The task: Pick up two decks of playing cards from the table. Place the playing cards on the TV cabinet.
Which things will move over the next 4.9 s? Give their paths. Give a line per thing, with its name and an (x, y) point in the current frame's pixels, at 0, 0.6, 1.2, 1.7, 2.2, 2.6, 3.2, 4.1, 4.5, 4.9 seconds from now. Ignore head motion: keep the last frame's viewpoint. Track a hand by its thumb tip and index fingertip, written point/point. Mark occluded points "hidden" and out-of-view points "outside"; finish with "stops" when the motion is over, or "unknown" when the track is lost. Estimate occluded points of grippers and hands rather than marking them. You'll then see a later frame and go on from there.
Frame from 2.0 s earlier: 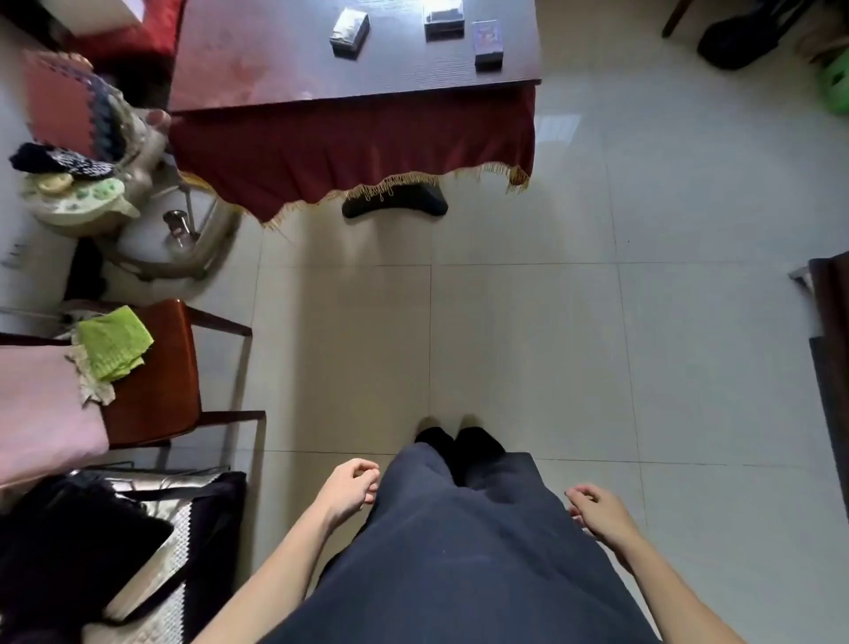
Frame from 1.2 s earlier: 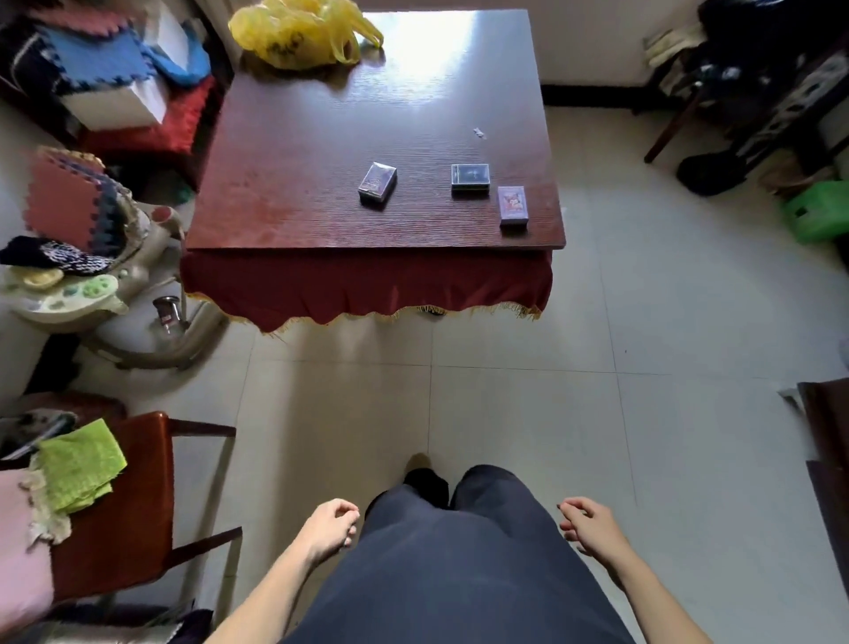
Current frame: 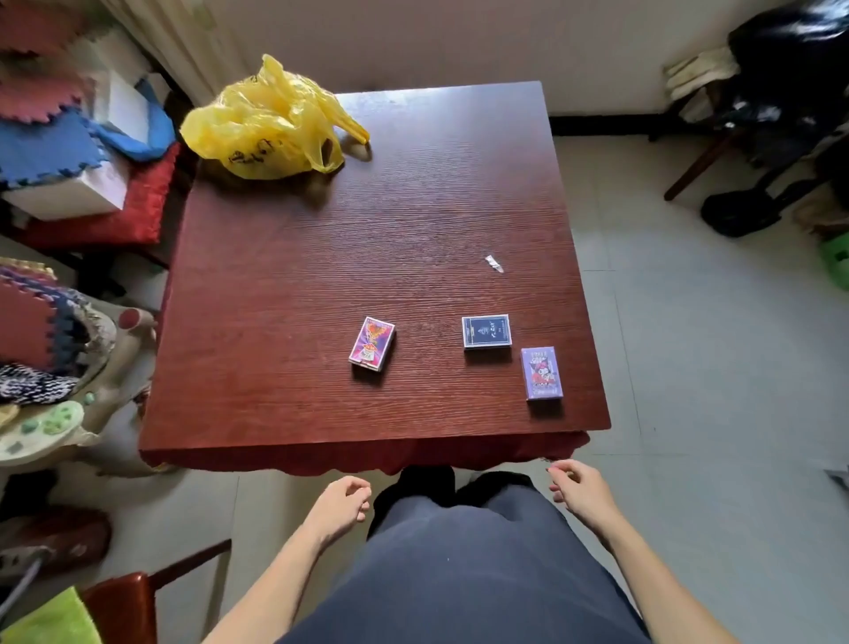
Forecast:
pink and red card deck: (373, 343) (380, 330) (385, 356) (410, 392) (421, 424) (525, 476) (696, 643) outside outside outside
lavender cartoon card deck: (541, 373) (531, 354) (523, 351) (531, 384) (557, 493) (607, 635) outside outside outside outside
left hand: (361, 497)/(368, 497) (367, 359)/(400, 316) (391, 382)/(395, 336) (422, 372)/(414, 364) (430, 427)/(432, 398) (539, 475)/(558, 464) outside outside outside outside
right hand: (553, 476)/(548, 479) (545, 395)/(550, 361) (532, 372)/(520, 336) (522, 383)/(531, 363) (573, 491)/(560, 467) (632, 642)/(610, 614) outside outside outside outside

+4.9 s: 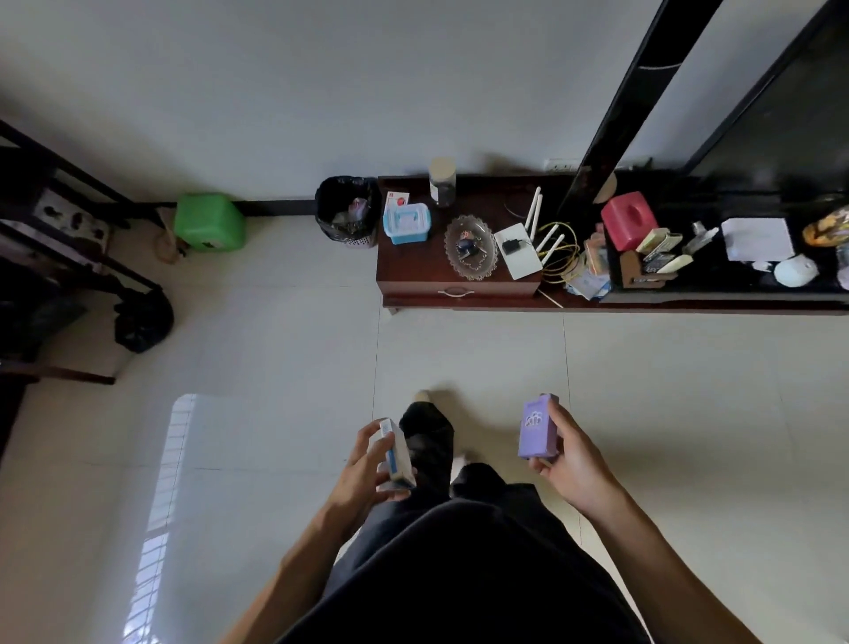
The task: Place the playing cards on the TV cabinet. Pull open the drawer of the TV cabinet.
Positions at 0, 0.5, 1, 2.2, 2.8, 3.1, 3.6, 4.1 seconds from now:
pink and red card deck: (395, 455) (378, 332) (402, 272) (393, 265) stops
lavender cartoon card deck: (537, 428) (497, 328) (483, 248) (418, 260) stops
left hand: (392, 437)/(391, 425) (369, 303)/(369, 297) (402, 243)/(399, 239) (401, 262)/(394, 251) (400, 261)/(386, 249) (411, 279)/(410, 287) (422, 281)/(423, 279) (419, 290)/(419, 291)
right hand: (550, 402)/(529, 408) (507, 299)/(493, 313) (481, 235)/(480, 228) (411, 264)/(420, 250) (426, 275)/(429, 271) (458, 313)/(460, 313) (453, 307)/(456, 295) (447, 310)/(454, 303)

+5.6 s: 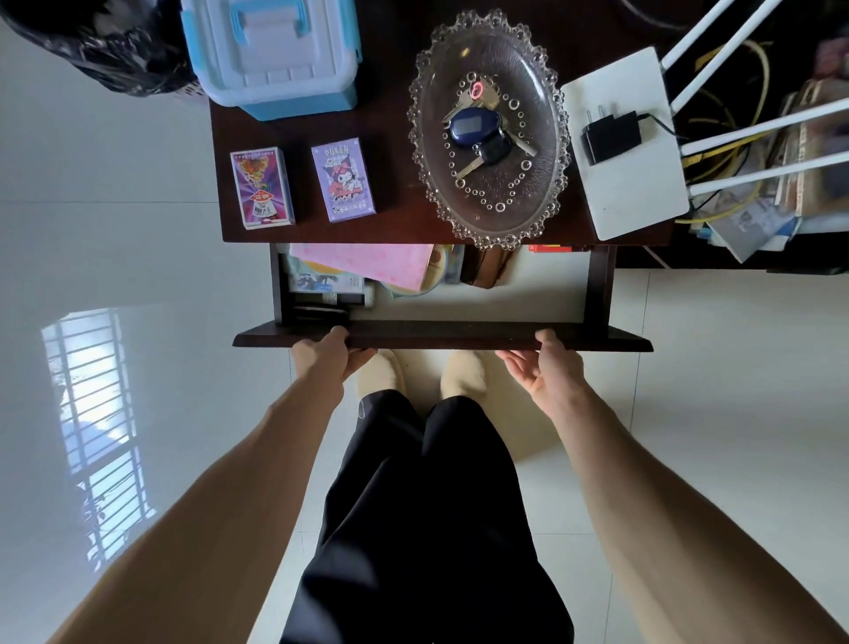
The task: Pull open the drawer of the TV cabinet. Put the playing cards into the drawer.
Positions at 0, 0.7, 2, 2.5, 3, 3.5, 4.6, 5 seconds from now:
pink and red card deck: (261, 187) (261, 187) (266, 188) (302, 312) (377, 345) (388, 347) (449, 368) (513, 347)
lavender cartoon card deck: (344, 179) (344, 179) (337, 185) (432, 311) (541, 323) (557, 313) (563, 319) (563, 319)
dark wooden drawer: (443, 337) (441, 379) (427, 389) stops
left hand: (347, 337)/(351, 344) (348, 383)/(349, 392) (278, 235)/(264, 142) (337, 333)/(293, 296) (400, 366)/(360, 324) (410, 371)/(374, 322) (454, 412)/(449, 303) (422, 402)/(409, 371)
right hand: (531, 337)/(525, 343) (527, 382)/(522, 390) (355, 208)/(312, 158) (397, 338)/(432, 296) (512, 329)/(560, 321) (531, 313)/(579, 308) (448, 403)/(445, 338) (492, 370)/(523, 332)

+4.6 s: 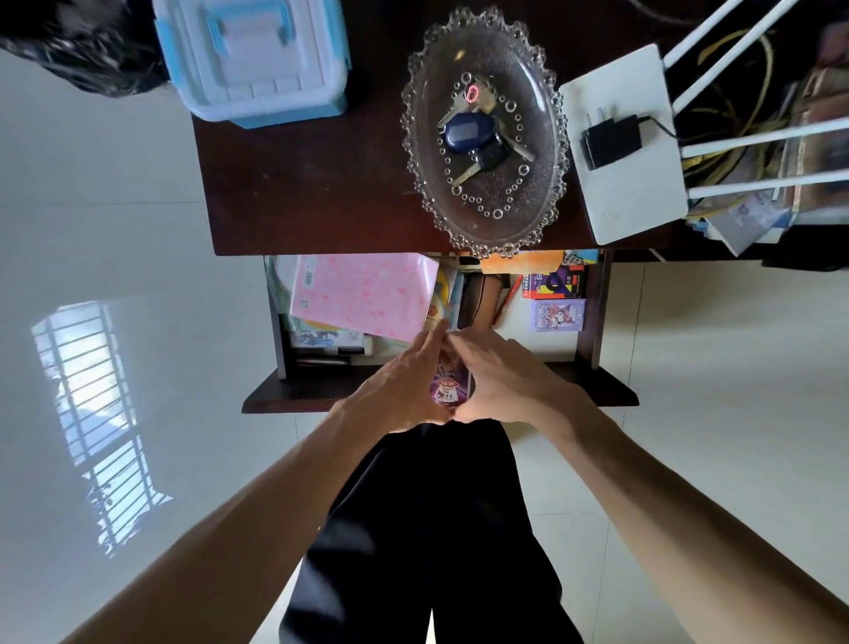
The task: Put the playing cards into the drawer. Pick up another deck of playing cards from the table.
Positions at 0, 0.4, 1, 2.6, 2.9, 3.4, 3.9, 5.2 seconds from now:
pink and red card deck: (450, 378) (512, 351) (542, 346) (568, 373) stops
left hand: (456, 422)/(448, 313) (424, 412)/(410, 379) (389, 378)/(386, 389) unknown
right hand: (450, 414)/(444, 349) (491, 375)/(521, 336) (520, 356)/(562, 339) unknown

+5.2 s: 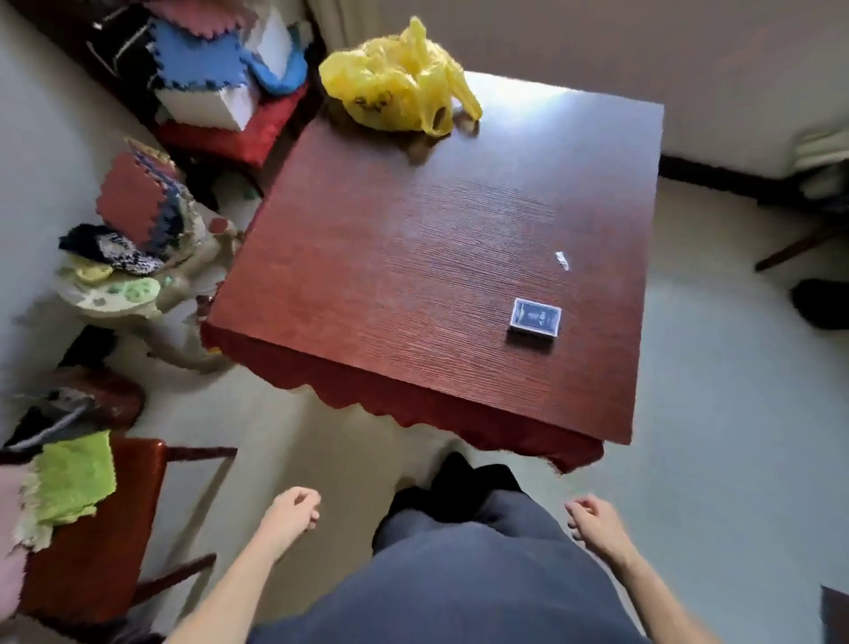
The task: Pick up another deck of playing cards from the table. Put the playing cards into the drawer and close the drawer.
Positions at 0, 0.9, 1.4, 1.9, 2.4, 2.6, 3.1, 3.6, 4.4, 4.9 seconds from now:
dark blue card deck: (535, 317) (536, 312) (565, 367) outside outside outside outside outside outside outside
left hand: (312, 506)/(317, 511) (340, 403)/(343, 406) (354, 394)/(356, 398) (477, 463)/(477, 472) (641, 611)/(636, 612) (660, 616)/(649, 615) outside outside outside outside
right hand: (572, 519)/(568, 525) (506, 311)/(551, 302) (547, 358)/(565, 363) outside outside outside outside outside outside outside

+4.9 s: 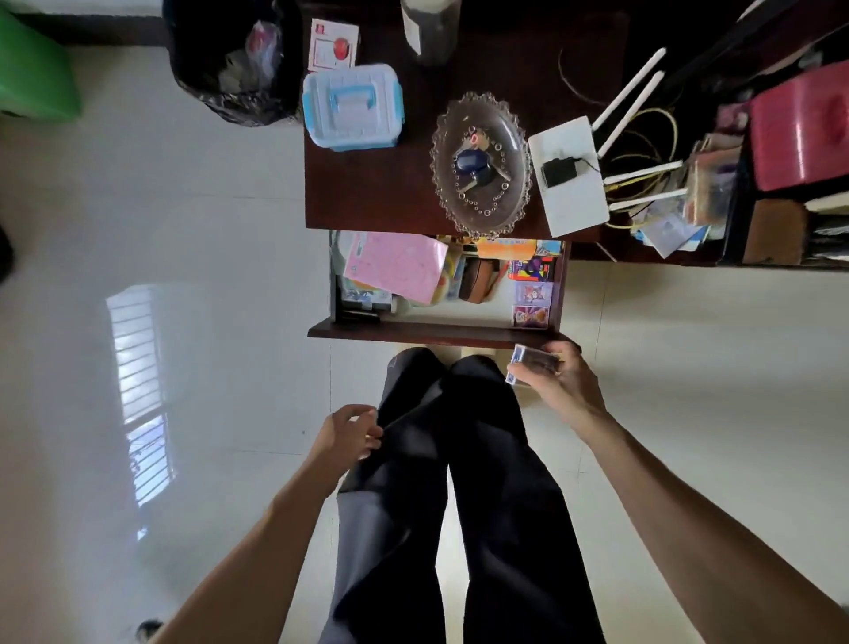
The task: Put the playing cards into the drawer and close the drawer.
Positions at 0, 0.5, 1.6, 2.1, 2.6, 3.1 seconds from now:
dark blue card deck: (531, 365) (493, 302) (491, 291) stops
left hand: (372, 415)/(378, 416) (379, 332)/(386, 340) (380, 328)/(389, 339) (374, 337)/(380, 339) (372, 340)/(375, 338) (372, 317)/(378, 311)
right hand: (511, 364)/(538, 352) (500, 323)/(528, 311) (500, 309)/(523, 300) (525, 350)/(524, 352) (521, 351)/(514, 348) (526, 330)/(522, 323)

